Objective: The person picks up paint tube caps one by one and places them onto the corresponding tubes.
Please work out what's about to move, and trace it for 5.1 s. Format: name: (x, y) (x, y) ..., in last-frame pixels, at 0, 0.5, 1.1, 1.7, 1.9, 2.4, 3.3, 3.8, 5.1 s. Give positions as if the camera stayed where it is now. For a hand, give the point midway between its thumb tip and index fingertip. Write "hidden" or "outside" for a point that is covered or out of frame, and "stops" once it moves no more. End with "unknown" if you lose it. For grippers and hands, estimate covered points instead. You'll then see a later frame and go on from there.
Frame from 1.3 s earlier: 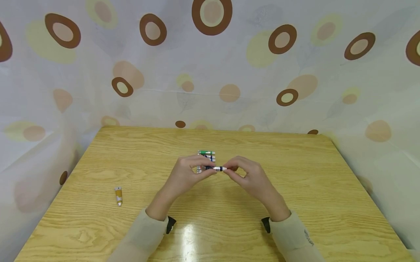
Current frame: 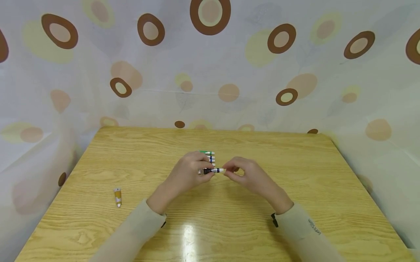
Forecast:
small white cap: (224, 170) (218, 173) (216, 174) stops
left hand: (218, 170) (216, 173) (214, 173) (214, 175) (213, 175) (214, 175) (203, 173) (170, 175) (132, 201)
right hand: (228, 171) (236, 167) (249, 162) (259, 162) (259, 164) (259, 167) (256, 171) (253, 169) (247, 166)

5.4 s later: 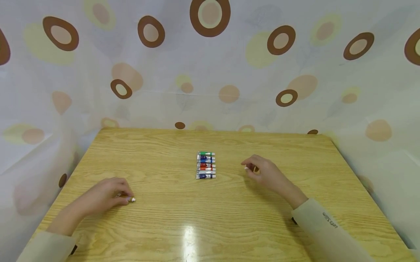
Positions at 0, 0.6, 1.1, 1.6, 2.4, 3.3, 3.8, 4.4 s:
yellow ochre paint tube: (125, 198) (149, 185) (173, 174) (190, 169) (208, 170) stops
small white cap: (246, 167) (244, 169) (237, 166) (230, 167) (221, 170) stops
left hand: (140, 199) (163, 185) (186, 176) (204, 170) (218, 171) stops
right hand: (247, 167) (247, 168) (241, 166) (234, 167) (225, 169) (225, 171) stops

